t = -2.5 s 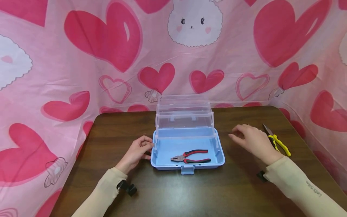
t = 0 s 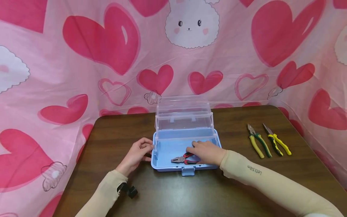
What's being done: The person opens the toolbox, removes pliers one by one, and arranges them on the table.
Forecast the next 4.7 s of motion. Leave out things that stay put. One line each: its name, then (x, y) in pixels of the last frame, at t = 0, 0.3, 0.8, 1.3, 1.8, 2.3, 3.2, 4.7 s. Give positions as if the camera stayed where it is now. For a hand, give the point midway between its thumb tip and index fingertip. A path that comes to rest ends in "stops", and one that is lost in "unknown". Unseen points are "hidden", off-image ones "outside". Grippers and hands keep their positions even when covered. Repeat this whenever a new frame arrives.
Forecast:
red and black pliers: (187, 159) (187, 158) (189, 155) (189, 154) (195, 150) (212, 141) (235, 138) hidden
right hand: (193, 161) (193, 160) (194, 159) (194, 159) (200, 154) (217, 147) (239, 142) unknown

